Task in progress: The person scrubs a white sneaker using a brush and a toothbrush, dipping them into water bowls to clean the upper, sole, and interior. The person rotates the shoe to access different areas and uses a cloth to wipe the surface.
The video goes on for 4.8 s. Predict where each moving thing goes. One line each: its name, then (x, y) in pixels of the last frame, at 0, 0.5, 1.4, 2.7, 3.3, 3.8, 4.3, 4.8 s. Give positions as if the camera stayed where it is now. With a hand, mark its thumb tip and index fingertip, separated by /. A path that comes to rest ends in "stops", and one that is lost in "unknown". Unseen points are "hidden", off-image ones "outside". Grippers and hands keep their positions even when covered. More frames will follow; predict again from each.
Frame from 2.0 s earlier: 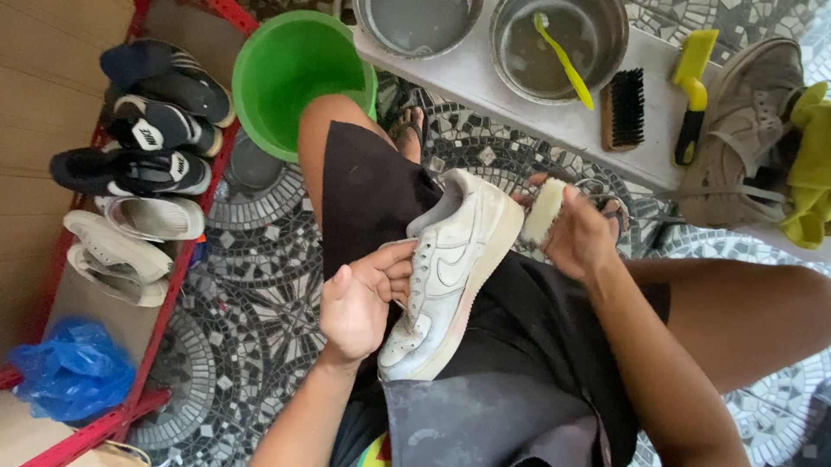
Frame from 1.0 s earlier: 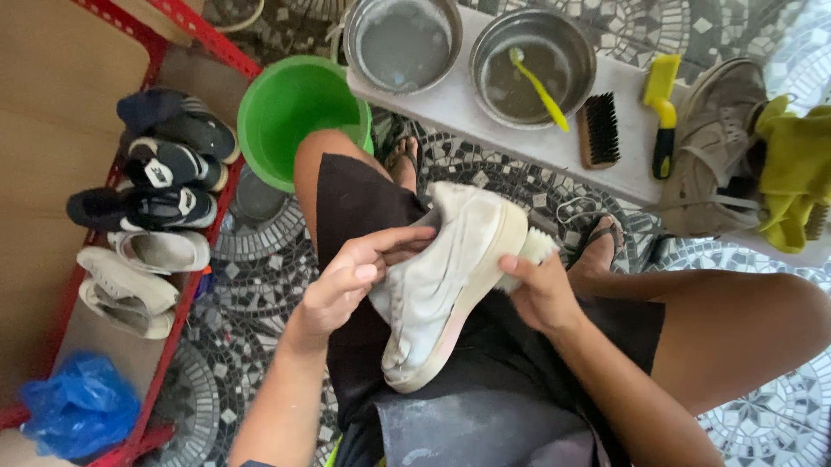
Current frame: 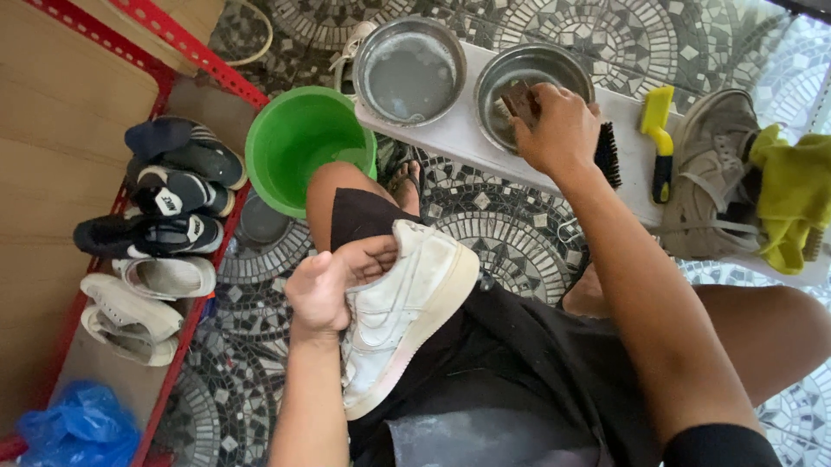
white Nike sneaker: (405, 311) (400, 307) (387, 312) (411, 309) (416, 323) (425, 315) stops
white-bristled wooden brush: (519, 102) (516, 83) (457, 64) (445, 71) (477, 284) (500, 252) (469, 310) (501, 238)
left hand: (331, 262)/(405, 241) (329, 260)/(405, 242) (269, 292)/(405, 284) (302, 252)/(426, 249) (367, 269)/(438, 239) (384, 249)/(448, 238) (381, 239)/(444, 237) (376, 242)/(444, 239)
right hand: (515, 121)/(532, 97) (518, 106)/(526, 71) (463, 82)/(459, 46) (450, 82)/(455, 44) (466, 304)/(461, 264) (496, 264)/(497, 233) (457, 338)/(454, 307) (490, 261)/(495, 227)

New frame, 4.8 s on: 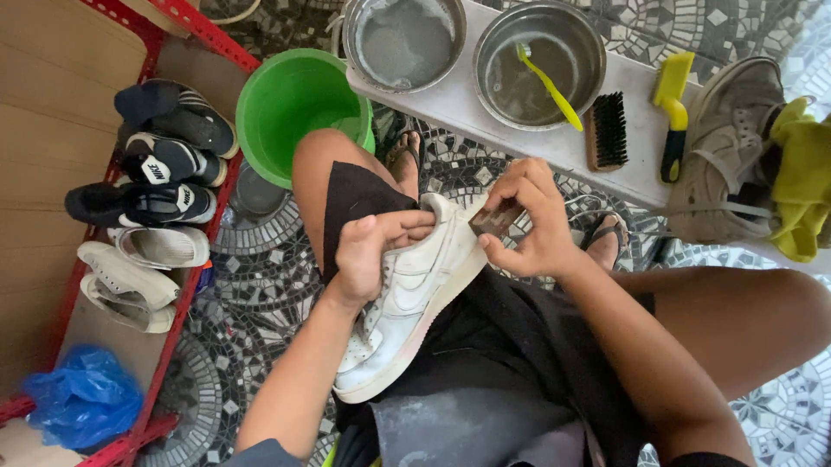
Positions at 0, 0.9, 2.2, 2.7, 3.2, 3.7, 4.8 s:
white Nike sneaker: (409, 296) (400, 294) (409, 316) (422, 292) (418, 297) (416, 301) (406, 307)
white-bristled wooden brush: (492, 218) (448, 274) (413, 295) (478, 204) (427, 301) (454, 268) (497, 216)
left hand: (362, 217)/(436, 216) (359, 209)/(436, 213) (319, 233)/(439, 222) (321, 240)/(436, 216) (329, 234)/(432, 217) (311, 254)/(435, 227) (244, 311)/(427, 261)
right hand: (479, 242)/(487, 206) (438, 308)/(454, 265) (406, 324)/(426, 286) (466, 220)/(492, 190) (415, 325)/(430, 288) (441, 291)/(466, 255) (494, 256)/(535, 213)

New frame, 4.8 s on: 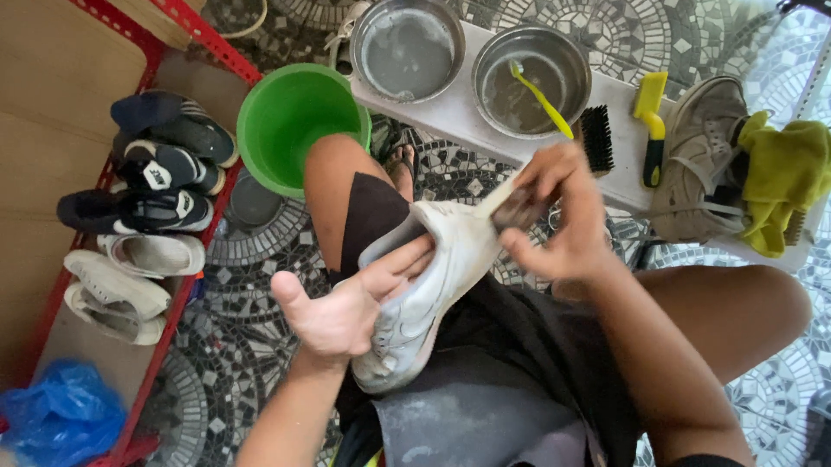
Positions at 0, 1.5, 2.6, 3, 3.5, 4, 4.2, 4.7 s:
white Nike sneaker: (428, 288) (433, 312) (433, 280) (431, 283) (431, 286) (440, 281) (438, 282) (419, 289)
white-bristled wooden brush: (508, 204) (475, 271) (442, 346) (460, 317) (495, 233) (510, 197) (502, 210) (473, 265)
left hand: (280, 292)/(443, 248) (405, 346)/(464, 266) (380, 322)/(444, 277) (376, 313)/(449, 261) (358, 307)/(447, 256) (469, 225)/(448, 237) (465, 220)/(453, 236) (461, 219)/(448, 239)
right hand: (507, 240)/(542, 200) (481, 320)/(498, 285) (449, 397)/(459, 352) (464, 360)/(474, 327) (491, 282)/(533, 244) (522, 195)/(549, 175) (489, 243)/(529, 210) (456, 311)/(494, 275)

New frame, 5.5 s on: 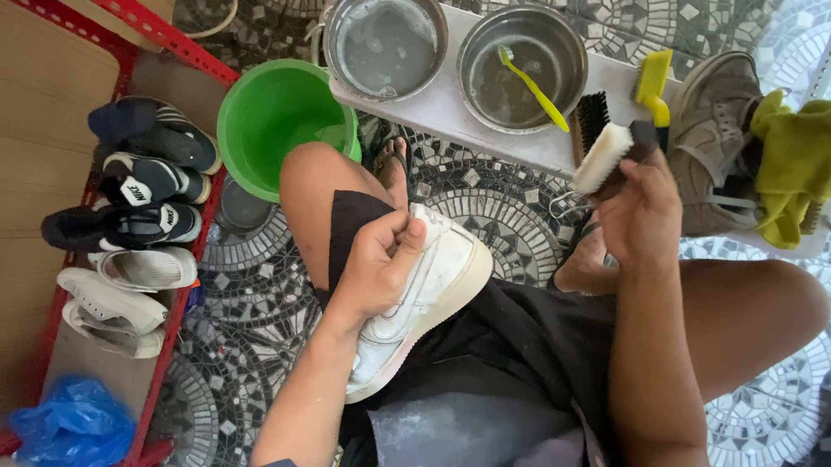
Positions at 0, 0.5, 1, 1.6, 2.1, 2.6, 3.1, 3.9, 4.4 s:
white Nike sneaker: (421, 298) (424, 297) (415, 299) (407, 299) (402, 298) (400, 301) (416, 299) (426, 302) (427, 295)
white-bristled wooden brush: (613, 160) (665, 144) (631, 144) stops
yellow toothbrush: (534, 88) (534, 88) (534, 88) (529, 74) (449, 55) (429, 71) (504, 220) (494, 221) (503, 221)
left hand: (422, 223)/(397, 254) (409, 226)/(396, 259) (383, 221)/(397, 256) (383, 225)/(387, 264) (382, 224)/(389, 266) (383, 224)/(382, 265) (416, 223)/(410, 260) (434, 219)/(427, 257) (425, 215)/(421, 252)
right hand: (623, 164)/(629, 128) (648, 153)/(686, 153) (618, 173)/(663, 159) (539, 95)/(544, 89) (469, 81)/(464, 62) (457, 79)/(448, 69) (509, 204)/(515, 207) (506, 198)/(513, 206) (511, 194)/(520, 202)

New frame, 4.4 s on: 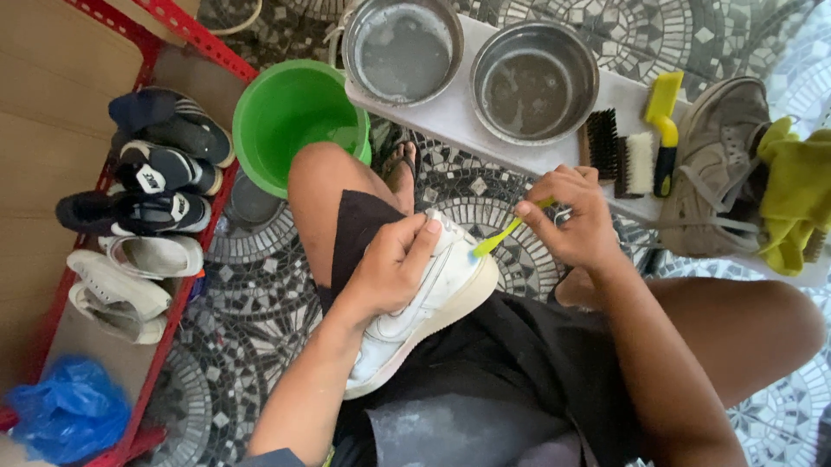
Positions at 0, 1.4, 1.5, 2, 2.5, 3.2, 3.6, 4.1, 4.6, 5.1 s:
white Nike sneaker: (428, 298) (425, 320) (424, 320) (422, 319) (426, 318) (430, 316) (431, 318) stops
yellow toothbrush: (508, 230) (485, 250) (484, 266) (479, 267) (485, 242) (478, 248) (488, 243) (470, 253) (479, 275) (493, 256)
left hand: (431, 219)/(425, 256) (412, 269)/(407, 305) (408, 267)/(400, 303) (399, 260)/(391, 300) (413, 262)/(404, 298) (410, 253)/(417, 292) (408, 258)/(415, 296) (476, 329)/(427, 331) (462, 317)/(423, 329) (430, 305)/(423, 316)
right hand: (516, 204)/(525, 212) (485, 230)/(485, 235) (480, 240)/(482, 246) (476, 241)/(476, 251) (487, 219)/(486, 230) (489, 221)/(491, 232) (504, 215)/(505, 226) (477, 228)/(478, 239) (483, 244)/(485, 252) (503, 223)/(503, 236)

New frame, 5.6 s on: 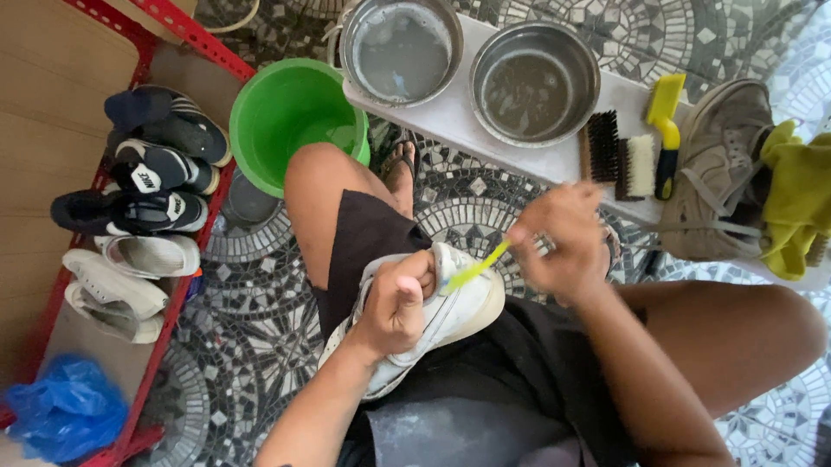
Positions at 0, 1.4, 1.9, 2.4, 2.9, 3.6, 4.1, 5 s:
white Nike sneaker: (431, 318) (431, 312) (430, 311) (425, 309) (424, 305) (418, 306) (418, 308) (413, 313)
yellow toothbrush: (488, 261) (477, 266) (498, 243) (484, 269) (491, 266) (556, 156) (559, 123) (548, 109)
left hand: (405, 282)/(426, 299) (404, 274)/(427, 290) (396, 279)/(428, 289) (387, 270)/(417, 286) (383, 261)/(413, 281) (355, 250)/(406, 277) (360, 253)/(407, 278) (356, 257)/(397, 282)
right hand: (503, 234)/(508, 237) (488, 239)/(501, 246) (520, 211)/(526, 223) (493, 239)/(504, 249) (502, 235)/(509, 249) (568, 180)/(570, 165) (575, 151)/(583, 130) (613, 188)/(659, 192)

